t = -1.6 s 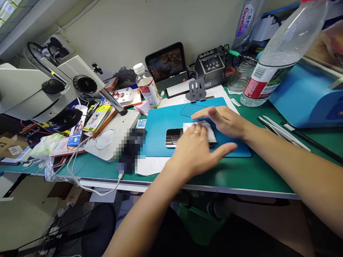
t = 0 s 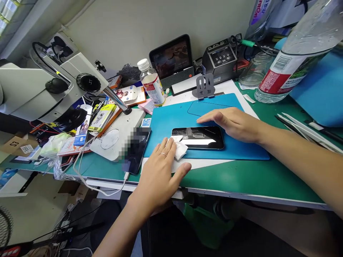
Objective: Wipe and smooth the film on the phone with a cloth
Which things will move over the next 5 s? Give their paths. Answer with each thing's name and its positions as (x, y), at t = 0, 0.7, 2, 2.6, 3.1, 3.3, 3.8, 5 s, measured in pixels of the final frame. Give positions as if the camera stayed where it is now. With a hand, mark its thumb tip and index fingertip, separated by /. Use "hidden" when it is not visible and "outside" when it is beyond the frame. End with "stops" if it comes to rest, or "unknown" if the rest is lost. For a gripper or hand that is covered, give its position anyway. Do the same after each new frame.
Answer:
white cleaning cloth: (176, 148) (214, 131) (175, 137) (194, 128) (179, 144) (188, 135) (173, 140) (175, 144)
left hand: (188, 161)/(177, 141) (239, 149)/(214, 124) (199, 157)/(177, 132) (233, 156)/(214, 129) (192, 159)/(181, 137) (212, 159)/(194, 134) (194, 157)/(177, 136) (201, 162)/(177, 139)
right hand: (212, 114)/(196, 125) (208, 113)/(198, 107) (202, 147)/(188, 122) (203, 142)/(187, 120) (204, 150)/(190, 119) (203, 148)/(190, 119) (201, 146)/(190, 118) (201, 146)/(189, 120)

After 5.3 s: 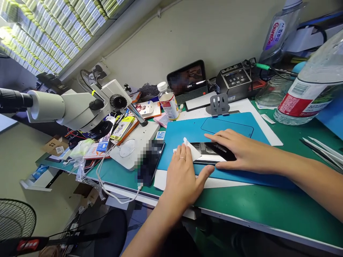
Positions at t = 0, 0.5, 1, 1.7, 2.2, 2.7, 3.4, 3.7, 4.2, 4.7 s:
white cleaning cloth: (189, 151) (188, 147) (209, 145) (225, 149) (227, 164) (191, 165) (205, 145) (216, 143) (230, 159) (191, 156)
left hand: (211, 168)/(187, 147) (216, 162)/(189, 143) (256, 171)/(212, 142) (303, 184)/(235, 145) (298, 224)/(233, 162) (210, 187)/(194, 159) (232, 158)/(211, 141) (282, 164)/(233, 140) (295, 219)/(239, 160) (206, 178)/(194, 154)
right hand: (214, 165)/(201, 136) (214, 168)/(200, 134) (234, 128)/(209, 129) (242, 126)/(212, 126) (242, 130)/(210, 128) (237, 131)/(209, 130) (237, 131)/(208, 130) (244, 127)/(212, 128) (242, 129)/(210, 129) (226, 139)/(206, 134)

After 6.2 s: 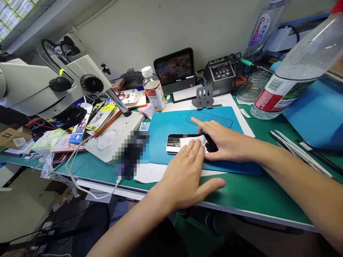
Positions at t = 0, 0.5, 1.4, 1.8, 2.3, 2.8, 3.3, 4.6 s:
white cleaning cloth: (194, 143) (170, 149) (191, 137) (193, 141) (169, 149) (194, 148) (200, 138) (190, 138)
left hand: (222, 180)/(201, 145) (181, 170)/(173, 144) (211, 158)/(198, 136) (207, 155)/(197, 138) (181, 168)/(175, 145) (214, 168)/(205, 147) (219, 154)/(209, 135) (207, 150)/(198, 133)
right hand: (198, 154)/(188, 119) (202, 159)/(190, 121) (201, 155)/(191, 122) (202, 156)/(192, 120) (202, 158)/(191, 121) (207, 156)/(191, 126) (205, 153)/(193, 122) (204, 155)/(192, 122)

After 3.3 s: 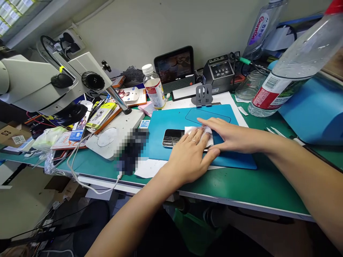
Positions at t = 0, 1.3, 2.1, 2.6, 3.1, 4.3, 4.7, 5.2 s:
white cleaning cloth: (199, 135) (190, 135) (190, 143) (164, 136) (200, 134) (166, 136) (196, 135) (168, 136)
left hand: (219, 150)/(208, 132) (207, 146)/(198, 130) (213, 167)/(196, 140) (177, 148)/(169, 132) (226, 157)/(206, 131) (179, 150)/(169, 133) (225, 167)/(205, 138) (185, 154)/(172, 133)

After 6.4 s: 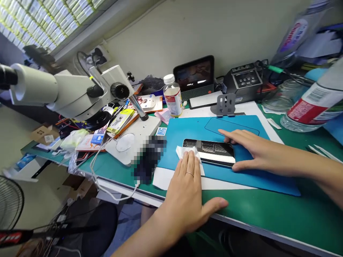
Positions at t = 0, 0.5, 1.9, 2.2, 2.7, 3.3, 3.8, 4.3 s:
white cleaning cloth: (190, 156) (193, 143) (179, 144) (175, 134) (186, 126) stops
clear black-edged screen protector: (232, 128) (232, 128) (232, 128) (229, 130) (229, 128) (209, 146) (211, 143) (212, 145)
left hand: (226, 197)/(198, 155) (217, 168)/(198, 141) (180, 151)/(182, 149) (176, 129)/(177, 132) (192, 142)/(190, 129) (199, 163)/(187, 131) (211, 152)/(207, 135) (205, 149)/(204, 146)
right hand: (227, 165)/(213, 130) (228, 171)/(211, 129) (229, 135)/(235, 112) (231, 136)/(232, 115) (233, 135)/(234, 113) (215, 154)/(208, 124) (222, 148)/(210, 132) (222, 149)/(212, 143)

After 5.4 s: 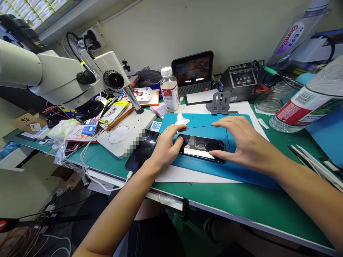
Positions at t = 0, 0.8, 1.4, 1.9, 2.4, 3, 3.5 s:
clear black-edged screen protector: (203, 138) (201, 144) (201, 144) (199, 145) stops
left hand: (180, 137)/(189, 128) (190, 155)/(189, 125) stops
right hand: (210, 150)/(209, 126) (206, 154)/(211, 138) (206, 157)/(211, 140) (212, 166)/(212, 141) (214, 166)/(211, 142) (215, 167)/(212, 142) (218, 164)/(212, 141)

